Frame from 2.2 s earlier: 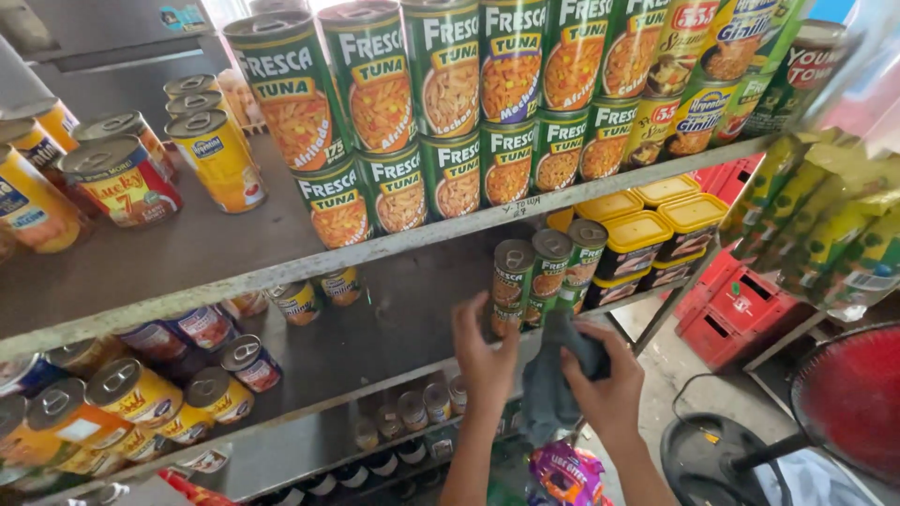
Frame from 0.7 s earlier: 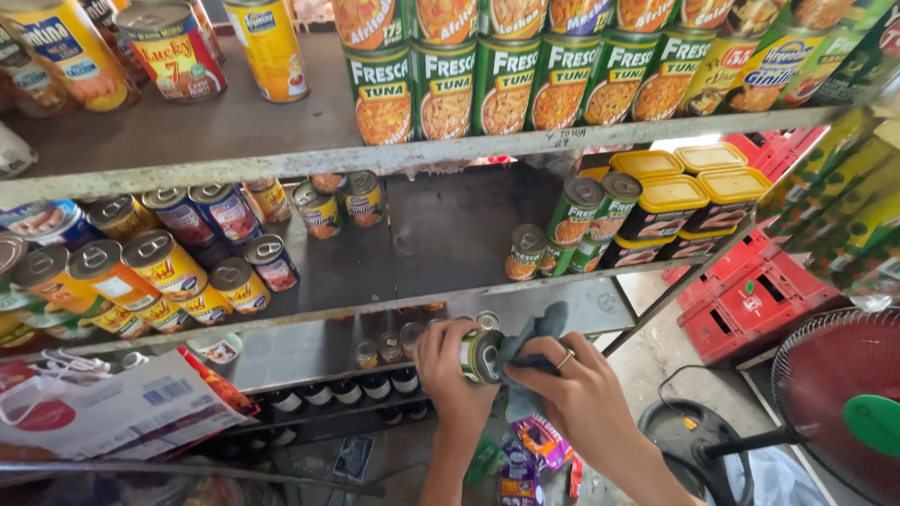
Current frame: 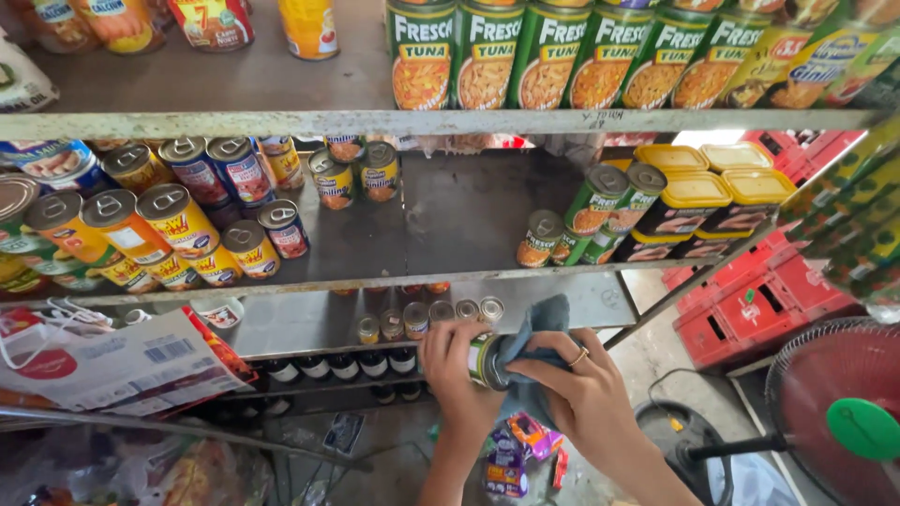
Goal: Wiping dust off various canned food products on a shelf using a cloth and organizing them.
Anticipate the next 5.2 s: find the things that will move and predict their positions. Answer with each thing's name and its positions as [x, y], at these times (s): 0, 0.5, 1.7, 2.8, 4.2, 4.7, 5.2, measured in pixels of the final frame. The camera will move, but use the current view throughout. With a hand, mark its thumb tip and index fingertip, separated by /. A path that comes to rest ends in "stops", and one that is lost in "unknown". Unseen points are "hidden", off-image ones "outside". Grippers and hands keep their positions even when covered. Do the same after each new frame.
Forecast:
blue-gray cloth: [536, 351] [526, 347] [493, 353] [484, 349] [502, 336] [484, 326] [509, 331]
green Fresca tuna can: [484, 360] [486, 363] [464, 350] [456, 355] [473, 361] [478, 357] [483, 354]
left hand: [509, 355]/[486, 330] [502, 363]/[490, 333] [486, 349]/[472, 329] [430, 333]/[457, 324] [443, 336]/[470, 331] [445, 335]/[475, 319] [464, 332]/[491, 339]
right hand: [554, 393]/[516, 366] [530, 398]/[496, 364] [510, 395]/[471, 372] [484, 343]/[490, 312] [502, 336]/[517, 324] [477, 368]/[481, 323] [516, 333]/[521, 307]

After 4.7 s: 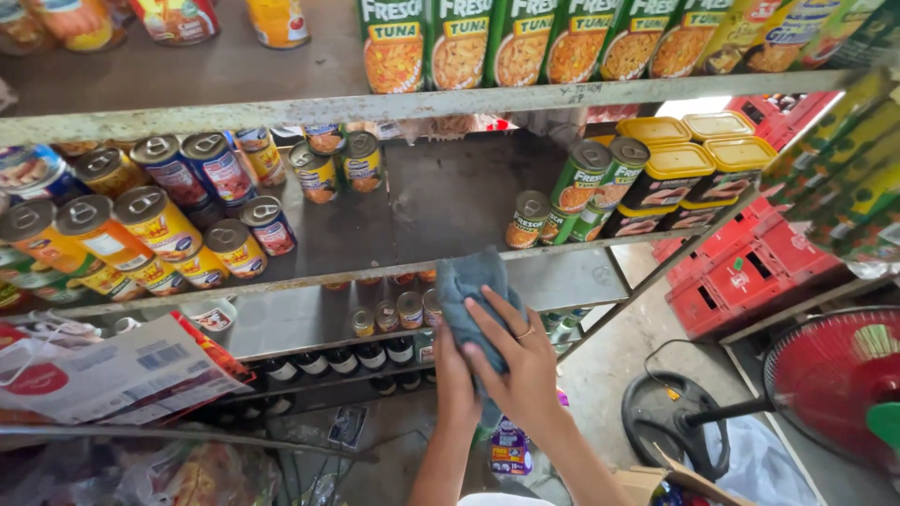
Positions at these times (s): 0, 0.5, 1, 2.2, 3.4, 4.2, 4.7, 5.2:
blue-gray cloth: [474, 306] [500, 311] [462, 317] [492, 304] [524, 318] [492, 336] [494, 323] [481, 319]
green Fresca tuna can: [471, 340] [475, 337] [440, 332] [464, 333] [444, 310] [446, 311] [434, 311] [429, 314]
left hand: [436, 320]/[466, 304] [455, 316]/[482, 322] [449, 318]/[448, 305] [475, 321]/[475, 316] [406, 288]/[442, 283] [425, 297]/[457, 289] [411, 300]/[443, 290] [402, 306]/[436, 293]
right hand: [469, 348]/[470, 303] [507, 313]/[510, 287] [468, 319]/[474, 289] [495, 307]/[502, 281] [514, 327]/[526, 290] [506, 345]/[476, 318] [518, 343]/[481, 316] [504, 345]/[472, 320]

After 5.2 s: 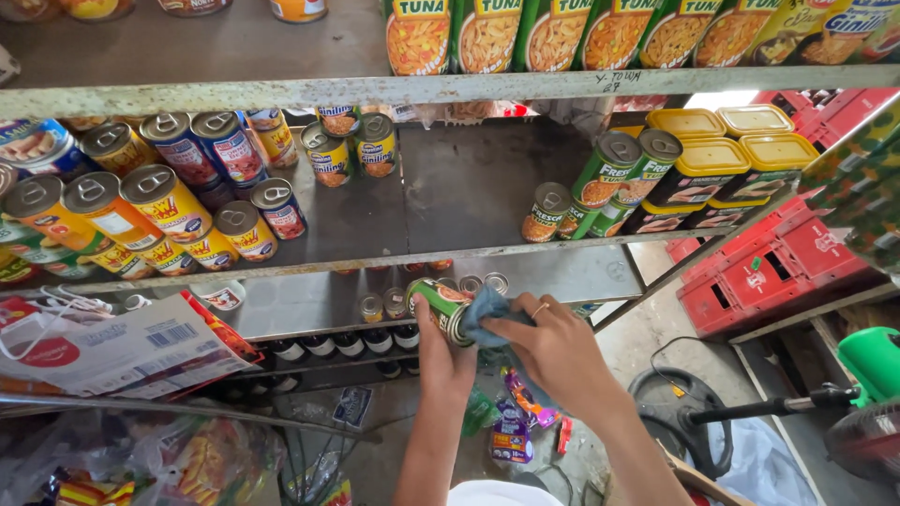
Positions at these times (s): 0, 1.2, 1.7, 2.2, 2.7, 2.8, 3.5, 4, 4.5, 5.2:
blue-gray cloth: [496, 320] [467, 318] [517, 298] [508, 309] [530, 293] [531, 293] [540, 288] [542, 288] [541, 287] [548, 288]
green Fresca tuna can: [442, 309] [423, 310] [486, 337] [477, 331] [502, 338] [501, 339] [507, 333] [508, 343] stops
left hand: [414, 300]/[450, 288] [437, 318]/[453, 296] [453, 310]/[483, 315] [506, 337]/[478, 301] [479, 322]/[480, 299] [482, 325]/[485, 310] [522, 343]/[505, 312] [532, 344]/[512, 306] [481, 328]/[492, 305] [528, 343]/[519, 312]
right hand: [520, 350]/[487, 322] [464, 343]/[474, 297] [518, 327]/[539, 285] [503, 335]/[523, 294] [536, 324]/[546, 284] [536, 324]/[546, 284] [549, 317]/[553, 282] [551, 312]/[554, 283] [552, 310]/[554, 283] [561, 310]/[559, 283]

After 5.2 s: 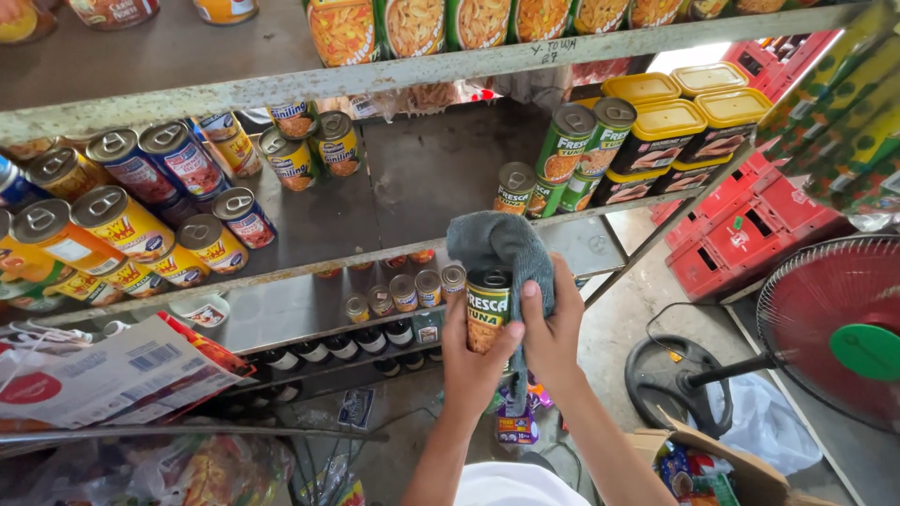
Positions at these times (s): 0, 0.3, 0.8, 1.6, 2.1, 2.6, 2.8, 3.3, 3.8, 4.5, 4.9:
blue-gray cloth: [515, 260] [516, 259] [509, 260] [487, 289] [479, 285] [457, 331] [457, 332] [442, 343] [397, 251] [392, 235] [381, 250]
green Fresca tuna can: [488, 313] [493, 324] [487, 311] [460, 314] [440, 301] [368, 265] [380, 247] [286, 206] outside outside [265, 10]
left hand: [503, 317]/[493, 289] [471, 311]/[468, 281] [515, 327]/[495, 293] [482, 333]/[456, 280] [466, 319]/[437, 270] [421, 259]/[376, 242] [437, 306]/[346, 193] [337, 247]/[245, 188] [270, 25]/outside [292, 33]/outside [273, 75]/[227, 26]
right hand: [528, 280]/[526, 254] [531, 278]/[526, 261] [526, 283]/[525, 256] [512, 320]/[476, 286] [500, 325]/[473, 293] [410, 327]/[427, 268] [400, 306]/[422, 261] [388, 319]/[365, 218] [315, 177]/[295, 25] [312, 165]/[325, 39] [305, 186]/[319, 43]

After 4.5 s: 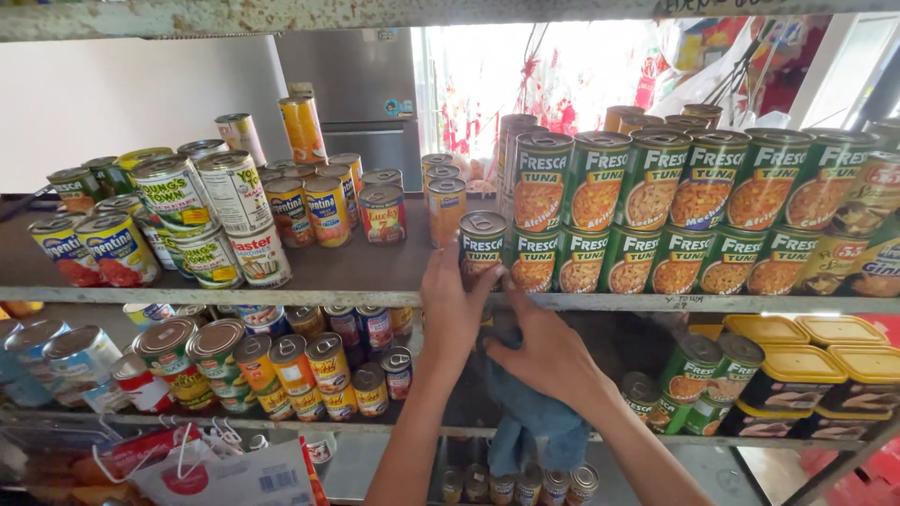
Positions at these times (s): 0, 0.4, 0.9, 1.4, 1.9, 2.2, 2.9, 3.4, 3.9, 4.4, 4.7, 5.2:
blue-gray cloth: [534, 408] [524, 418] [521, 422] [530, 425] [616, 483] [701, 463] [700, 442] [655, 459] [635, 480] [643, 484] [626, 477] [641, 455]
green Fresca tuna can: [637, 395] [637, 395] [637, 395] [637, 395] [637, 395] [637, 395] [643, 443] [616, 476] [593, 478] [608, 494] [595, 487] outside
left hand: [497, 267]/[459, 239] [475, 285]/[457, 257] [494, 283]/[453, 249] [489, 295]/[457, 258] [608, 487]/[607, 470] [631, 447]/[619, 419] [665, 456]/[631, 407] [640, 496]/[610, 447] [607, 492]/[589, 455] outside/[602, 466] [614, 503]/[593, 457] outside/[605, 472]
right hand: [488, 345]/[513, 271] [481, 358]/[509, 273] [486, 364]/[511, 279] [497, 363]/[510, 292] [612, 477]/[625, 448] [698, 465]/[717, 441] [706, 484]/[697, 425] outside/[638, 459] outside/[624, 478] outside/[633, 491] outside/[614, 496] outside/[625, 484]

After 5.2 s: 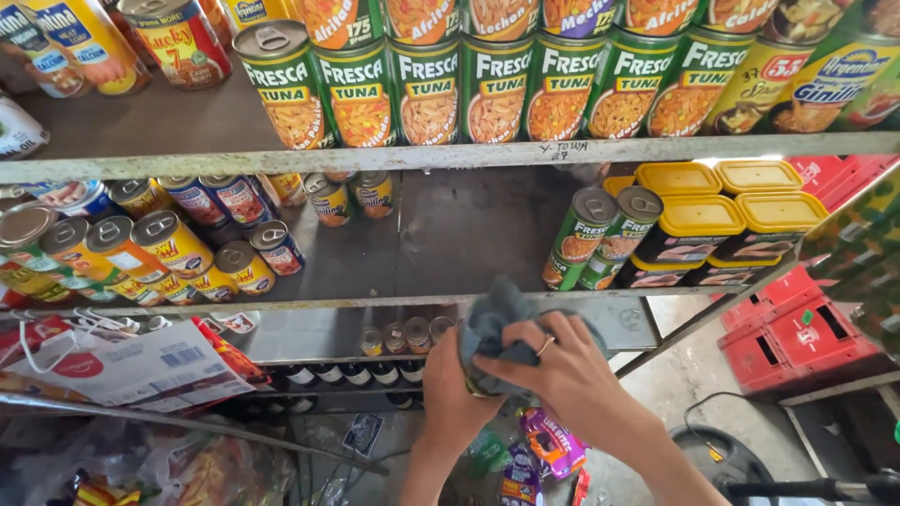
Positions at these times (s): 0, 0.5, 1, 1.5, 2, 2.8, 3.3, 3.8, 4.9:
blue-gray cloth: [503, 330] [507, 334] [495, 361] [499, 377] [503, 377] [495, 346] [510, 362] [457, 361] [534, 357]
green Fresca tuna can: [475, 379] [466, 366] [475, 374] [469, 363] [472, 360] [470, 366] [449, 358] hidden [494, 378]
left hand: [500, 383]/[474, 345] [491, 374]/[465, 341] [500, 386]/[473, 349] [488, 378]/[469, 344] [498, 376]/[471, 340] [505, 366]/[471, 332] [457, 345]/[442, 325] [429, 358]/[447, 337] [471, 362]/[479, 342]
right hand: [537, 389]/[480, 363] [547, 378]/[499, 362] [538, 398]/[480, 364] [530, 404]/[475, 373] [540, 391]/[485, 362] [518, 401]/[478, 364] [531, 371]/[508, 312] [450, 392]/[456, 345] [544, 370]/[552, 346]

